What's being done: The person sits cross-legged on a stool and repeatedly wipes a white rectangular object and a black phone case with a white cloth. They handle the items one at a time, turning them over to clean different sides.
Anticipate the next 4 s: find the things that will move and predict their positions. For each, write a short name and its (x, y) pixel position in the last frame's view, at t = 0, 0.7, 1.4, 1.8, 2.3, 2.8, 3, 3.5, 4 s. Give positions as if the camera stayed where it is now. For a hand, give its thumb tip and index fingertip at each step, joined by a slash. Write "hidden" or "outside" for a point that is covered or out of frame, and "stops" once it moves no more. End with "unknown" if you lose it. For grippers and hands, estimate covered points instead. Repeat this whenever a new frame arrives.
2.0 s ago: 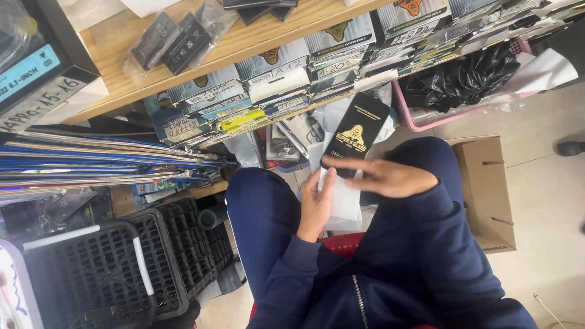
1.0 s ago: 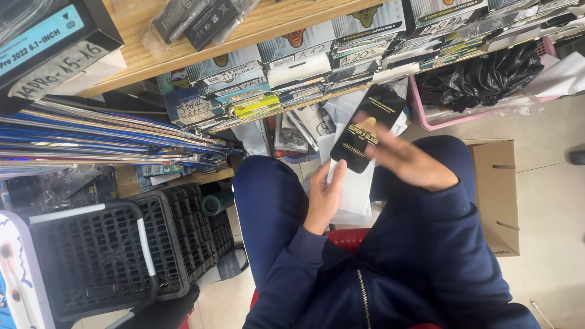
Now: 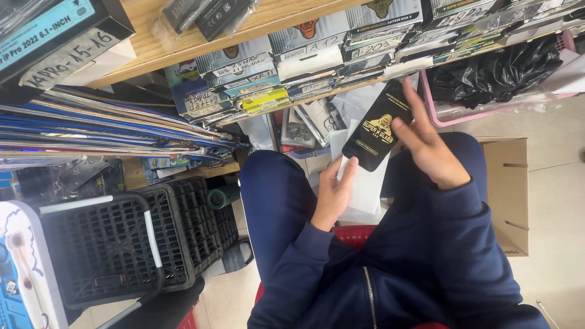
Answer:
black screen protector with gold logo: (379, 126) (384, 125) (394, 125) (422, 106) (419, 103) (398, 118) (394, 122) (395, 121) (384, 135)
white paper sleeve: (364, 183) (366, 179) (364, 190) (369, 191) (367, 190) (365, 190) (363, 192) (365, 191) (369, 194)
stack of white paper sleeves: (356, 194) (352, 185) (347, 150) (351, 147) (347, 147) (342, 147) (342, 146) (343, 147) (347, 148)
left hand: (357, 157)/(366, 162) (356, 162)/(362, 155) (357, 162)/(364, 157) (368, 163)/(371, 162) (368, 163)/(371, 165) (363, 159)/(370, 165) (363, 159)/(369, 169) (361, 161)/(368, 167) (367, 164)/(374, 161)
right hand: (396, 125)/(398, 86) (401, 117)/(392, 103) (405, 119)/(404, 123) (430, 110)/(426, 102) (431, 109)/(426, 101) (412, 123)/(403, 123) (404, 127)/(396, 131) (407, 123)/(396, 126) (407, 123)/(411, 95)

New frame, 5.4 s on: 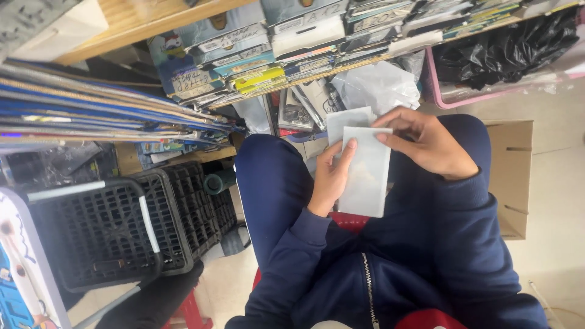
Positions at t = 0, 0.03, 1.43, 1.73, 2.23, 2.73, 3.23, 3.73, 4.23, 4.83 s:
white paper sleeve: (365, 172) (366, 170) (472, 208) (468, 206) hidden hidden hidden hidden hidden hidden
black screen protector with gold logo: hidden hidden hidden hidden hidden hidden hidden (405, 109) (459, 92) (399, 123)
white paper sleeve: hidden hidden hidden hidden hidden (370, 149) (378, 146) (382, 155) (382, 160) (359, 182)
stack of white paper sleeves: (346, 126) (344, 124) (374, 165) (376, 165) (361, 159) (345, 157) (356, 158) (359, 153) (359, 143) (351, 190)
left hand: (359, 139)/(367, 139) (357, 139)/(365, 139) (377, 151)/(382, 149) (376, 153)/(382, 150) (359, 147)/(364, 130) (362, 141)/(344, 117) (374, 146)/(372, 150) (384, 155)/(374, 165) (380, 153)/(376, 161) (364, 157)/(366, 159)
right hand: (379, 138)/(373, 127) (382, 135)/(377, 122) (470, 222)/(474, 218) (469, 221)/(470, 217) (475, 100)/(470, 91) (394, 113)/(389, 95) (403, 103)/(393, 117) (426, 91)/(420, 97) (494, 66)/(465, 58) (426, 96)/(423, 90)

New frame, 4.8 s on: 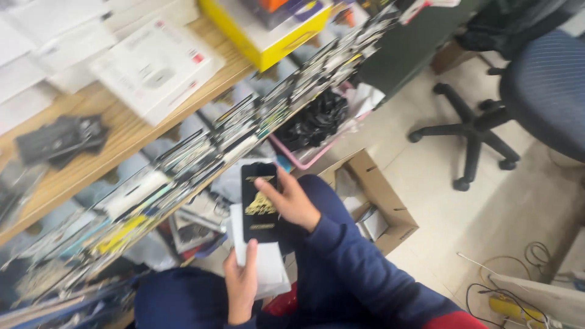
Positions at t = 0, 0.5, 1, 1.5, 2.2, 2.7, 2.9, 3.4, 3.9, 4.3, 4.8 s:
black screen protector with gold logo: (261, 203) (236, 198) (247, 201) (251, 202) (248, 201) (239, 204) (228, 202) (230, 202) (235, 202) (244, 203) (245, 204)
white paper sleeve: (261, 263) (247, 256) (246, 251) (251, 254) (258, 259) (244, 256) (238, 253) (240, 254) (241, 254) (245, 253) (247, 255)
stack of white paper sleeves: (259, 274) (252, 270) (247, 260) (251, 264) (260, 273) (245, 268) (241, 267) (245, 270) (244, 271) (239, 261) (240, 262)
left hand: (253, 241)/(259, 240) (234, 239)/(236, 240) (237, 239)/(239, 241) (240, 238)/(246, 244) (243, 236)/(249, 243) (233, 235)/(245, 252) (223, 233)/(238, 248) (227, 235)/(240, 251) (226, 234)/(241, 252) (234, 238)/(246, 256) (236, 237)/(246, 255)
right hand: (259, 181)/(259, 176) (250, 229)/(229, 224) (259, 195)/(246, 170) (259, 186)/(249, 162) (252, 193)/(242, 171) (251, 185)/(238, 162) (240, 202)/(225, 198) (243, 208)/(232, 208) (237, 240)/(222, 235) (251, 195)/(238, 175) (250, 186)/(238, 162)

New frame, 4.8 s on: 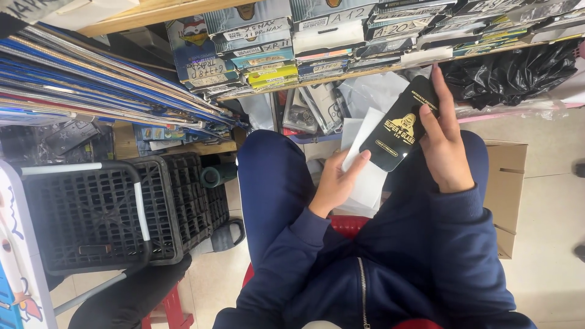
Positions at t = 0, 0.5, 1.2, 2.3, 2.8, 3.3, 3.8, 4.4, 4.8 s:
black screen protector with gold logo: (402, 124) (394, 121) (369, 132) (360, 125) (366, 125) (375, 130) (375, 145) (373, 140) (381, 134)
white paper sleeve: (367, 174) (361, 172) (346, 185) (342, 180) (349, 183) (345, 187) (350, 191) (352, 190) (352, 185)
stack of white paper sleeves: (356, 175) (355, 185) (343, 197) (339, 192) (344, 196) (337, 195) (343, 199) (344, 196) (346, 194)
left hand: (370, 151)/(364, 174) (359, 151)/(362, 161) (341, 164)/(349, 166) (334, 159)/(342, 166) (337, 160)/(344, 158) (337, 165)/(339, 183) (342, 172)/(346, 187) (350, 165)/(347, 182) (348, 163)/(342, 185)
right hand: (423, 108)/(430, 71) (395, 133)/(389, 108) (386, 140)/(385, 100) (373, 175)/(354, 153) (380, 169)/(364, 155) (383, 161)/(366, 124) (387, 146)/(371, 124) (383, 137)/(389, 97) (389, 134)/(389, 93)

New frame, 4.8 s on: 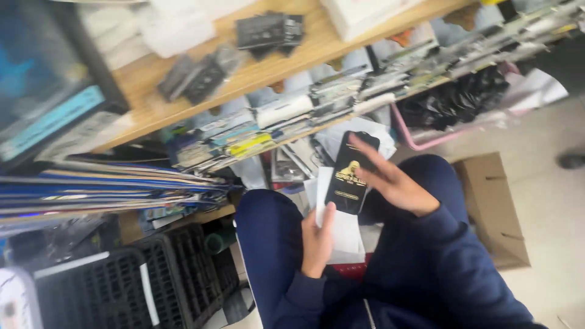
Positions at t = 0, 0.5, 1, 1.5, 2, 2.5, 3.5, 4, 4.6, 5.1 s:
black screen protector with gold logo: (352, 174) (353, 171) (335, 168) (332, 167) (349, 173) (354, 176) (353, 169) (373, 145) (353, 170) (352, 180)
white paper sleeve: (340, 224) (342, 223) (330, 220) (327, 222) (337, 227) (341, 227) (346, 225) (344, 232) (342, 233) (338, 238)
stack of white paper sleeves: (336, 234) (337, 234) (329, 232) (325, 233) (333, 235) (336, 235) (320, 197) (323, 193) (318, 196) (314, 197)
left hand: (331, 204)/(331, 226) (338, 196)/(341, 224) (318, 202)/(327, 196) (320, 196)/(327, 220) (336, 200)/(339, 227) (339, 203)/(342, 227) (326, 204)/(333, 197) (331, 207)/(326, 229) (329, 207)/(341, 212) (326, 209)/(333, 224)
right hand: (357, 172)/(349, 139) (358, 175)/(347, 145) (349, 213)/(329, 207) (349, 210)/(334, 211) (354, 185)/(342, 150) (365, 159)/(362, 127) (361, 176)/(366, 181) (378, 156)/(373, 146) (358, 182)/(351, 173) (361, 171)/(355, 143)

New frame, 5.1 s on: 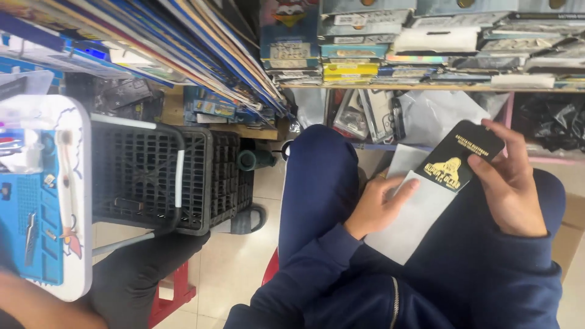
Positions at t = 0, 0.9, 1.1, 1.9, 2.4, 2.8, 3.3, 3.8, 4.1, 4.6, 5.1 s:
white paper sleeve: (411, 218) (436, 208) (560, 207) (501, 266) hidden hidden hidden hidden hidden hidden hidden
black screen protector with gold logo: hidden hidden hidden hidden hidden hidden hidden hidden hidden (472, 202) (455, 215)
white paper sleeve: hidden hidden hidden hidden hidden (386, 243) (400, 232) (396, 243) (403, 238) (405, 247) (393, 261)
stack of white paper sleeves: (404, 164) (409, 166) (419, 194) (433, 212) (407, 233) (374, 242) (380, 243) (379, 253) (382, 252) (383, 249) (380, 267)
left hand: (416, 183)/(408, 200) (408, 178)/(416, 192) (413, 176)/(428, 188) (431, 198)/(443, 204) (410, 219)/(416, 204) (396, 240)/(391, 208) (409, 242)/(402, 216) (409, 249)/(404, 232) (411, 249)/(407, 232) (410, 245)/(405, 229) (409, 245)/(407, 237)
right hand: (471, 159)/(484, 124) (460, 190)/(453, 178) outside (492, 278)/(494, 272) outside (411, 216)/(423, 195) (447, 202)/(447, 192) (428, 211)/(429, 210) (442, 204)/(443, 206) (501, 205)/(503, 192) (492, 216)/(475, 208)

